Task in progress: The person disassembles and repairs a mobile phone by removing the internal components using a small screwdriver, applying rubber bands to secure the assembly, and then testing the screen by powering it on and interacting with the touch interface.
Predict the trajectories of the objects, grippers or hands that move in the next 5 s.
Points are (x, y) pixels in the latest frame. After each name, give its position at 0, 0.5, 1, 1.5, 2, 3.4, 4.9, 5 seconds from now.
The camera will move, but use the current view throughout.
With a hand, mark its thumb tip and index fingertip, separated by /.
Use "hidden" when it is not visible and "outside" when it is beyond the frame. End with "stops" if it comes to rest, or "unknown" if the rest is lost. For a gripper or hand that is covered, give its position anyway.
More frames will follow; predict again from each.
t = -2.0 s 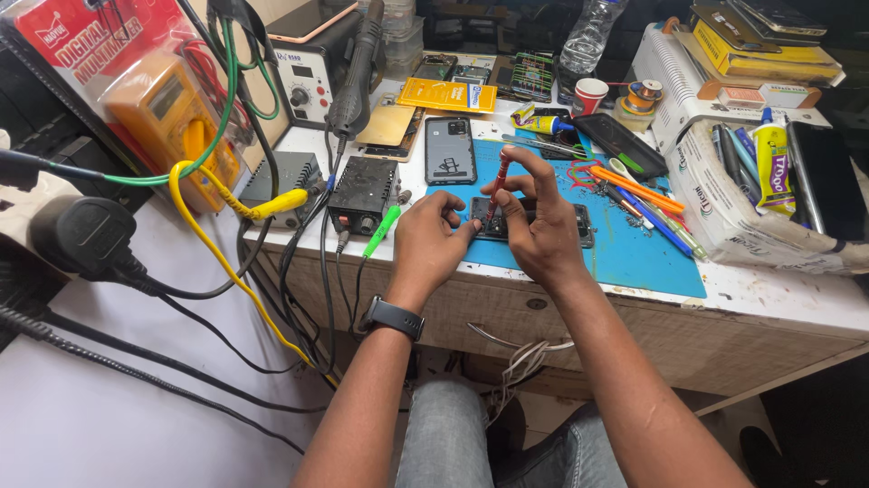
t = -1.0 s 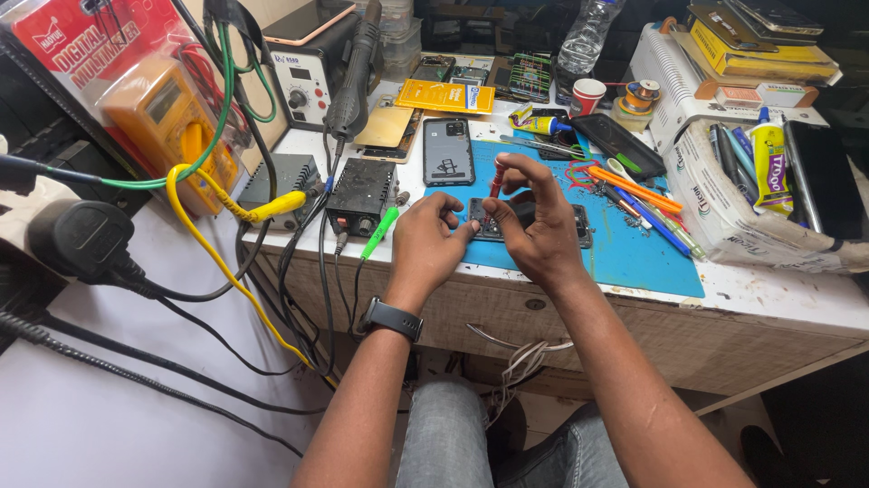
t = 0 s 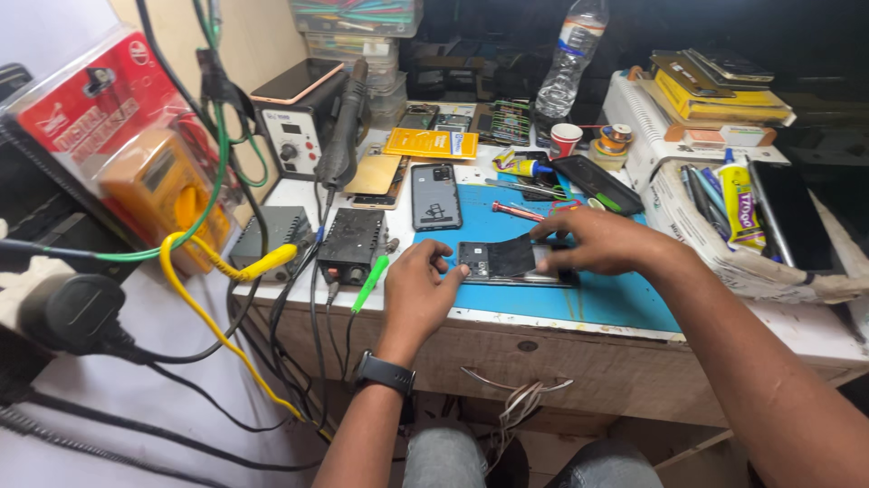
opened smartphone: (517, 262) (520, 260) (544, 209) (533, 202) (527, 200) (529, 203) stops
left hand: (464, 271)/(448, 255) (470, 272)/(448, 248) (467, 222)/(466, 204) (527, 193)/(531, 189) (534, 189)/(529, 177) (524, 187)/(518, 160) (523, 192)/(529, 174) (524, 194)/(529, 174)
right hand: (543, 270)/(535, 237) (542, 284)/(536, 241) (565, 231)/(552, 215) (581, 220)/(542, 224) (561, 186)/(541, 190) (559, 196)/(548, 197) (558, 203)/(554, 180) (558, 203)/(553, 180)

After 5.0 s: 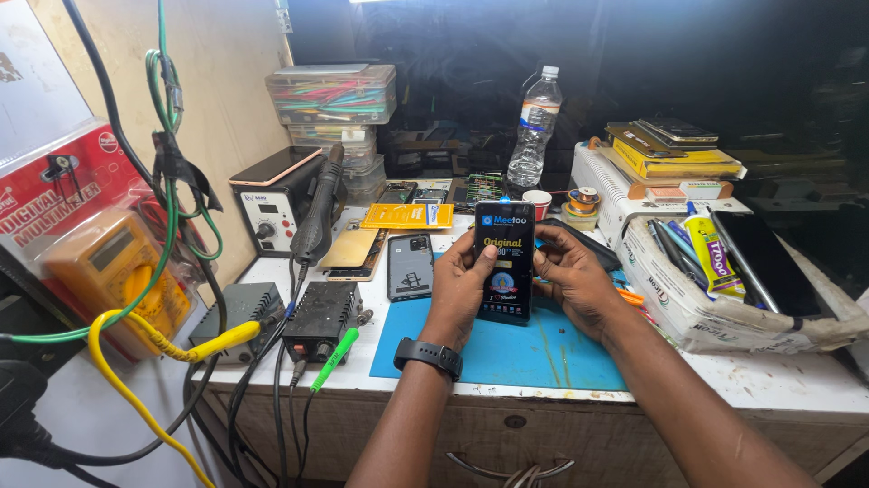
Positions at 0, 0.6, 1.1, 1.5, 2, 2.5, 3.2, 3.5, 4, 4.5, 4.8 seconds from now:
opened smartphone: (504, 263) (503, 262) (504, 262) (503, 259) (503, 260) (502, 259) (488, 248) (488, 243) (490, 242) (495, 229) (486, 240)
left hand: (495, 247)/(500, 228) (495, 245)/(498, 226) (495, 246)/(495, 225) (495, 244)/(496, 223) (495, 245)/(496, 223) (494, 245)/(494, 223) (476, 236)/(480, 220) (475, 236)/(476, 221) (479, 234)/(477, 218) (467, 222)/(477, 222) (389, 237)/(475, 222)
right hand: (532, 255)/(526, 233) (530, 254)/(525, 234) (530, 252)/(525, 234) (530, 252)/(525, 231) (529, 251)/(526, 231) (530, 250)/(526, 229) (523, 251)/(511, 241) (513, 267)/(510, 258) (510, 273)/(506, 262) (518, 263)/(517, 243) (541, 252)/(523, 230)

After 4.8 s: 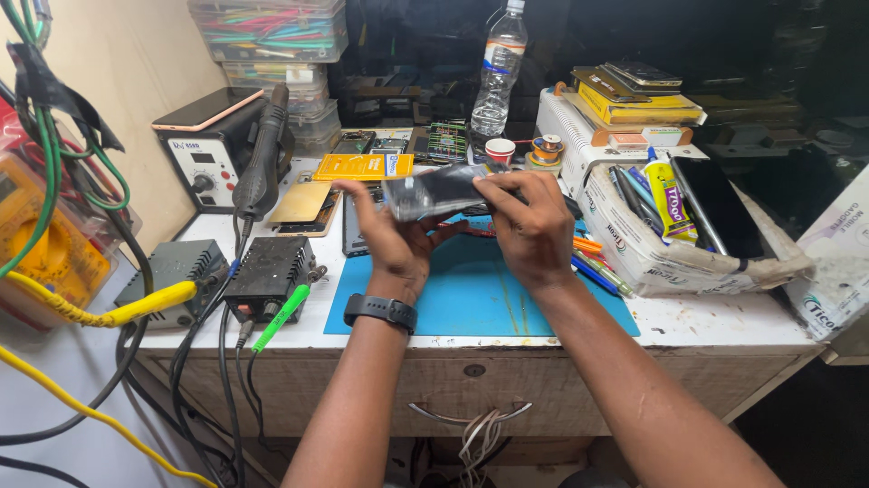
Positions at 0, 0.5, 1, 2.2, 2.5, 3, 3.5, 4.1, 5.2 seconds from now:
opened smartphone: (441, 192) (486, 235) (399, 199) (449, 208) (439, 202) (488, 231) (457, 209) (468, 219) (445, 209)
green rubber band: hidden hidden hidden (489, 196) (489, 195) (470, 198) (425, 206) (473, 212) (444, 206)
left hand: (334, 191)/(431, 175) (482, 231)/(491, 228) (385, 181)/(391, 172) (439, 187)/(456, 185) (426, 184)/(441, 177) (494, 221)/(500, 197) (462, 196)/(460, 170) (466, 203)/(474, 185) (454, 220)/(454, 180)
right hand: (499, 205)/(480, 181) (516, 209)/(491, 191) (525, 198)/(524, 193) (486, 189)/(488, 200) (504, 183)/(488, 197) (497, 92)/(488, 171) (436, 225)/(434, 219) (484, 166)/(495, 192) (471, 191)/(473, 207)

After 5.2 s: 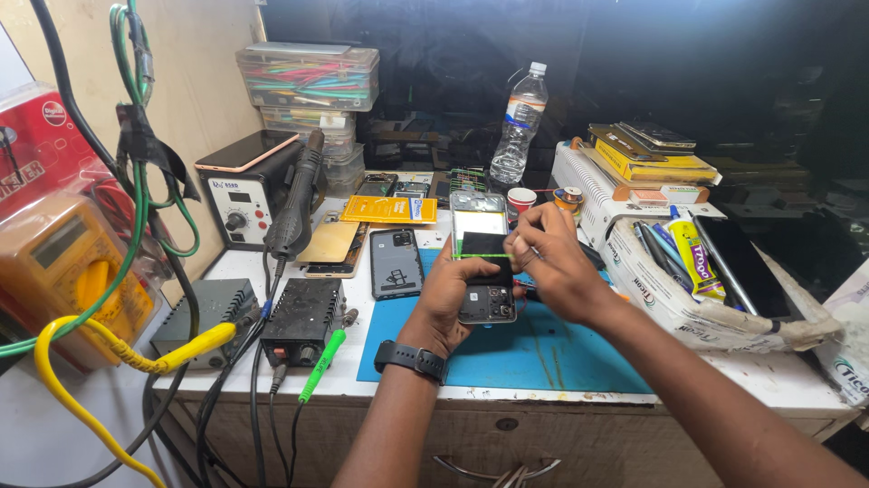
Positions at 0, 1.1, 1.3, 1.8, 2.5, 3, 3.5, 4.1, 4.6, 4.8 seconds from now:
opened smartphone: (483, 258) (541, 257) (529, 265) (523, 276) (518, 275) (472, 265) (482, 310) (492, 337) (505, 339) (511, 337)
green rubber band: (485, 255) (517, 250) (516, 259) (499, 265) (505, 268) (458, 263) (469, 306) (478, 328) (486, 331) (493, 331)
left hand: (494, 269)/(491, 229) (540, 285)/(544, 239) (530, 292)/(529, 245) (529, 286)/(533, 260) (495, 278)/(488, 267) (427, 264)/(415, 254) (437, 291)/(423, 279) (470, 313)/(417, 295) (489, 371)/(432, 313) (492, 368)/(439, 308)
right hand: (514, 242)/(513, 256) (539, 269)/(537, 244) (537, 257)/(537, 245) (521, 256)/(523, 247) (534, 238)/(523, 248) (519, 276)/(525, 254) (547, 271)/(554, 254) (596, 307)/(596, 300) (566, 293)/(567, 285) (499, 270)/(495, 257)

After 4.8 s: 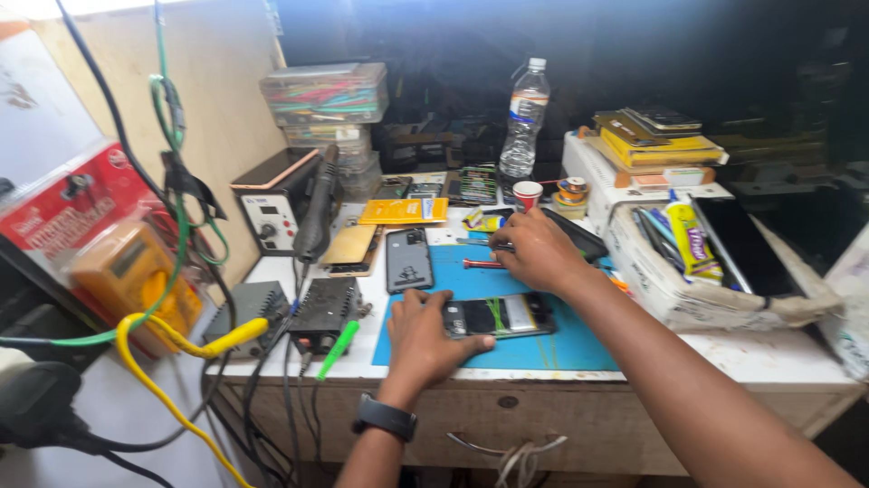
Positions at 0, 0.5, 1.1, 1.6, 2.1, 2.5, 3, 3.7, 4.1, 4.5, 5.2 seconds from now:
opened smartphone: (500, 316) (470, 312) (470, 312) (470, 312) (470, 312) (470, 312) (470, 312) (484, 320) stops
small red screwdriver: (490, 264) (451, 186) (391, 260) (449, 256) (459, 282) (453, 285) (474, 226) (475, 267) (475, 267) (447, 270) (449, 268)
left hand: (493, 347)/(445, 296) (500, 337)/(448, 295) (493, 331)/(448, 303) (417, 302)/(421, 291) (436, 306)/(443, 302) (436, 305)/(443, 301) (436, 308)/(443, 304) (446, 310)/(447, 304) stops
right hand: (499, 258)/(495, 246) (465, 197)/(473, 192) (399, 279)/(405, 273) (457, 271)/(464, 263) (474, 288)/(467, 285) (471, 291)/(462, 287) (488, 228)/(490, 218) (474, 258)/(498, 233) (471, 259)/(497, 233) (457, 272)/(456, 230) (455, 270)/(460, 224)

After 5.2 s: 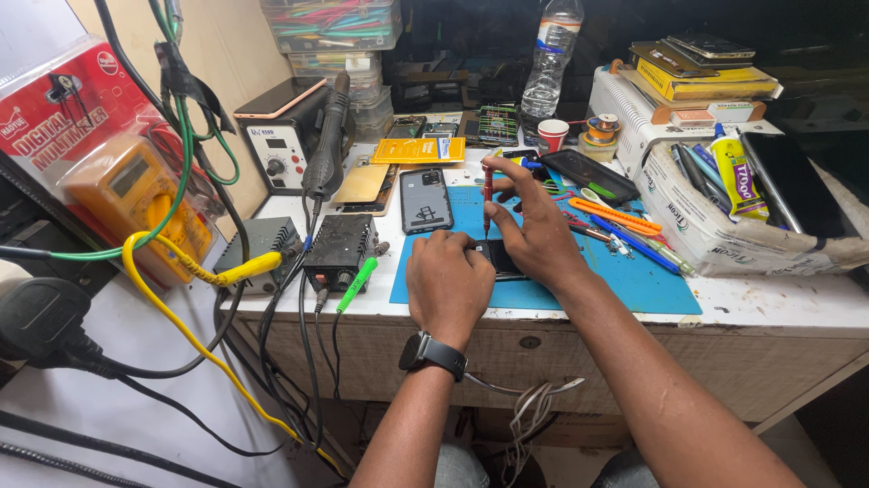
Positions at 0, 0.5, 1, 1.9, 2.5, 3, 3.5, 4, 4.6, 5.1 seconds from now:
small red screwdriver: (487, 199) (494, 203) (493, 206) (434, 183) (433, 182) (436, 187) (434, 173) (586, 188) (581, 219) (570, 220)
left hand: (468, 254)/(471, 249) (469, 254)/(472, 249) (472, 251)/(472, 248) (471, 249)/(466, 244) (470, 246)/(466, 249) (466, 248)/(465, 248) (462, 248)/(462, 250) (476, 235)/(458, 240) (531, 270)/(473, 241) (532, 269)/(472, 240)
right hand: (483, 211)/(491, 158) (483, 210)/(500, 167) (476, 214)/(498, 169) (431, 216)/(438, 199) (425, 206)/(435, 192) (429, 202)/(440, 198) (427, 185)/(445, 192) (573, 203)/(584, 215) (572, 233)/(575, 223) (567, 238)/(562, 224)

